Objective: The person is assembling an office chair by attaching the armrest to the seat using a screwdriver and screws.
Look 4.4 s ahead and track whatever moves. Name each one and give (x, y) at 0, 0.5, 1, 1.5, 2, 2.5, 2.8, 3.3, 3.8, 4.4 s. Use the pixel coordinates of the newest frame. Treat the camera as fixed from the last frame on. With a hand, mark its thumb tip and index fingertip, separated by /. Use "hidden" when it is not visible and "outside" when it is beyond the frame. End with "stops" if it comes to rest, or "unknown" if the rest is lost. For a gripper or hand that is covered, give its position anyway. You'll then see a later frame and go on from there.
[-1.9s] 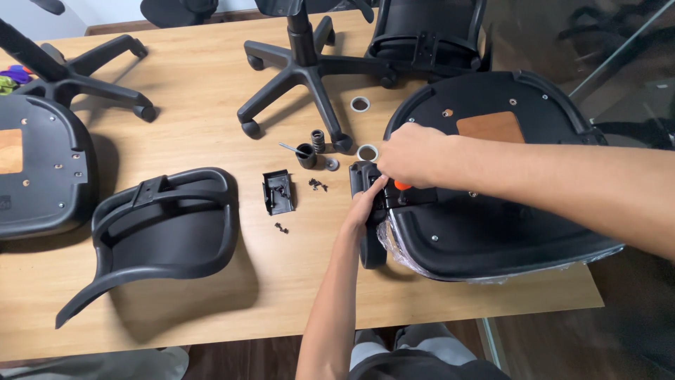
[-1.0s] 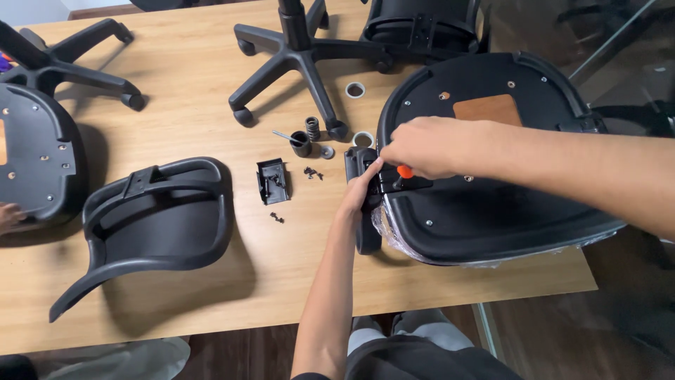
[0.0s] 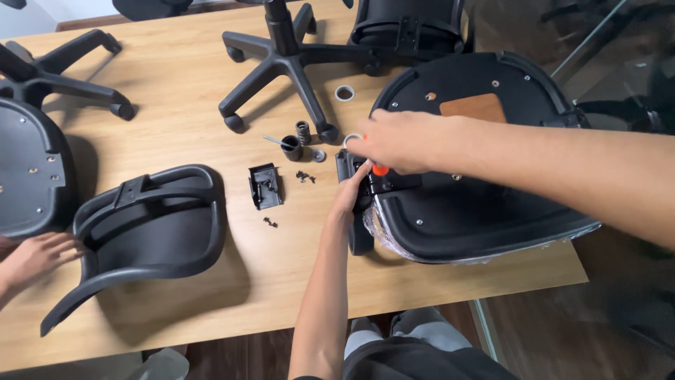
orange and blue screwdriver: (380, 169) (390, 167) (386, 170) (393, 169) (390, 174) (388, 176) (395, 173) (394, 170) (400, 171) (396, 167)
right hand: (390, 161)/(364, 149) (378, 165)/(396, 147) (404, 164)/(375, 159) (388, 166)/(383, 146) (372, 167)/(396, 153) (399, 176)/(381, 169) (383, 167)/(399, 154) (401, 166)/(384, 154) (392, 167)/(402, 150) (382, 159)/(400, 138)

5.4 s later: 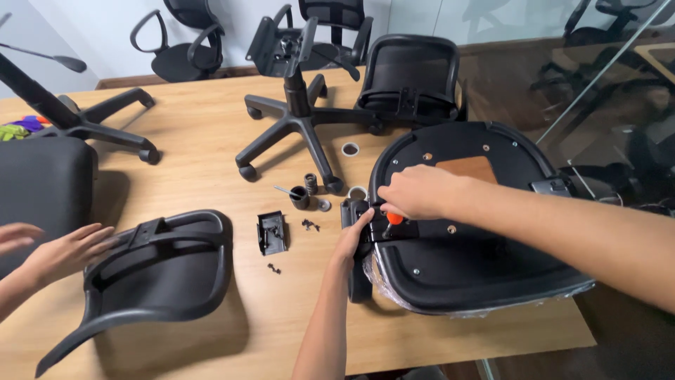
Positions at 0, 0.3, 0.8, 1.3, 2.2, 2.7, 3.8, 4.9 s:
right hand: (386, 215)/(397, 199) (393, 216)/(383, 204) (373, 215)/(379, 201) (359, 222)/(366, 192) (380, 212)/(394, 200) (385, 213)/(365, 199) (383, 218)/(390, 208) (386, 204)/(394, 189)

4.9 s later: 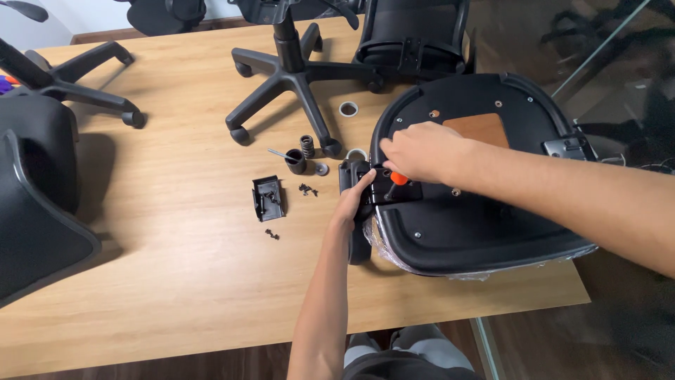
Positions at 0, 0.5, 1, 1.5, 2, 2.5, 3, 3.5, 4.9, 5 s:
orange and blue screwdriver: (399, 177) (385, 178) (394, 176) (403, 166) (404, 163) (429, 173) (387, 202) (379, 204) (412, 158) (414, 158)
right hand: (390, 170)/(399, 154) (386, 190)/(371, 165) (395, 176)/(383, 157) (402, 162)/(404, 148) (406, 161)/(410, 141) (451, 182)/(442, 166) (386, 210)/(395, 204) (389, 209)/(395, 207) (400, 162)/(402, 170) (401, 161)/(402, 169)

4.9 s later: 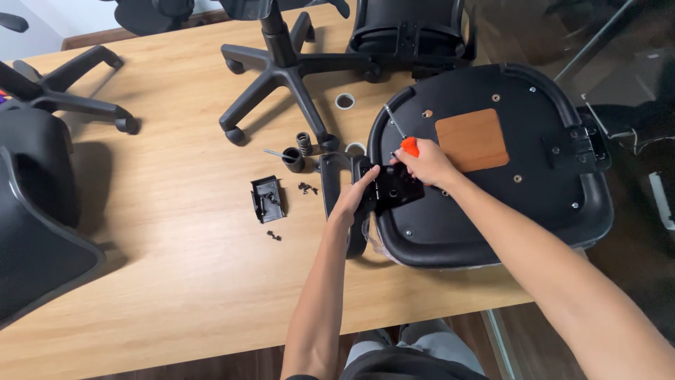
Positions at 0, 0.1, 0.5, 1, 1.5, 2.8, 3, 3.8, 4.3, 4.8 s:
orange and blue screwdriver: (409, 146) (411, 146) (410, 150) (407, 161) (399, 167) (392, 171) (396, 167) (426, 156) (418, 161) (412, 164)
black armrest with hinge bracket: (354, 198) (354, 199) (352, 199) (354, 203) (351, 203) (344, 205) (345, 197) (375, 195) stops
black chair seat with brown patch and plastic wrap: (485, 166) (485, 166) (485, 166) (485, 166) (485, 166) (485, 166) (485, 166) (478, 174) (465, 173) (465, 173)
left hand: (376, 169)/(374, 181) (377, 170)/(377, 182) (376, 176)/(382, 185) (378, 188)/(382, 198) (376, 190)/(381, 196) (373, 194)/(373, 196) (380, 192)/(371, 177) (408, 183)/(399, 185) (406, 182)/(392, 175) (405, 179)/(384, 166)
right hand: (397, 151)/(400, 158) (398, 150)/(400, 158) (399, 155)/(401, 160) (398, 167)/(400, 169) (392, 172)/(397, 172) (386, 177)/(391, 173) (389, 173)/(393, 169) (419, 164)/(425, 163) (411, 168)/(417, 165) (402, 173)/(409, 164)

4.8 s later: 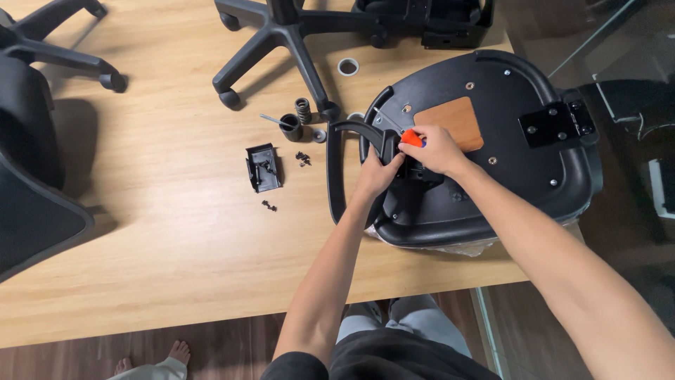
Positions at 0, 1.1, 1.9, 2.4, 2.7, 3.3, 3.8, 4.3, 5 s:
orange and blue screwdriver: (411, 138) (263, 195) (270, 195) (295, 152) (343, 128) (392, 145) (407, 128) (395, 126) (384, 126)
black armrest with hinge bracket: (368, 169) (350, 169) (350, 169) (350, 169) (350, 169) (355, 168) (359, 167) (354, 167) (350, 166)
left hand: (403, 154)/(382, 140) (250, 205)/(250, 202) (250, 201)/(246, 195) (293, 159)/(296, 150) (347, 139)/(346, 128) (387, 153)/(361, 129) (375, 138)/(356, 121) (365, 137)/(347, 118) (358, 141)/(343, 119)
right hand: (401, 147)/(408, 139) (255, 204)/(263, 203) (265, 203)/(270, 198) (291, 160)/(293, 151) (340, 139)/(340, 129) (399, 157)/(392, 139) (415, 139)/(410, 123) (403, 134)/(402, 117) (389, 129)/(391, 120)

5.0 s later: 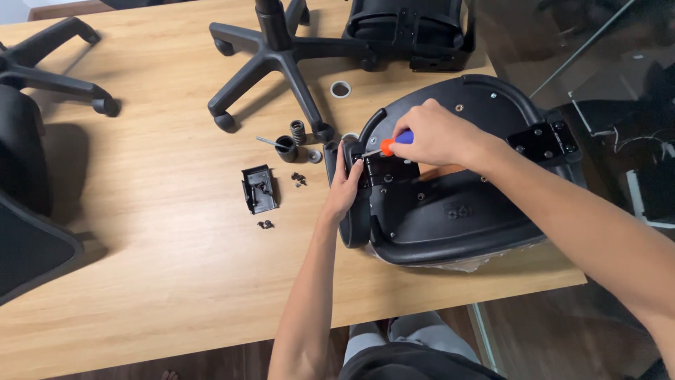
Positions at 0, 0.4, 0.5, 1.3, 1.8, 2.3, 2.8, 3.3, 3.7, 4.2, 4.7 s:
left hand: (360, 161)/(344, 139) (362, 162)/(345, 140) (363, 162)/(346, 140) (362, 162)/(346, 140) (364, 162)/(347, 140) (370, 164)/(353, 138) (365, 164)/(350, 138) (366, 165)/(353, 139) (374, 171)/(361, 142) (378, 172)/(364, 142) (373, 169)/(357, 141)
right hand: (395, 150)/(396, 141) (390, 153)/(393, 144) (388, 155)/(392, 146) (388, 152)/(393, 144) (392, 147)/(395, 140) (386, 149)/(403, 143) (393, 152)/(407, 137) (394, 146)/(415, 135) (382, 152)/(418, 153) (399, 164)/(428, 158) (387, 167)/(409, 149)

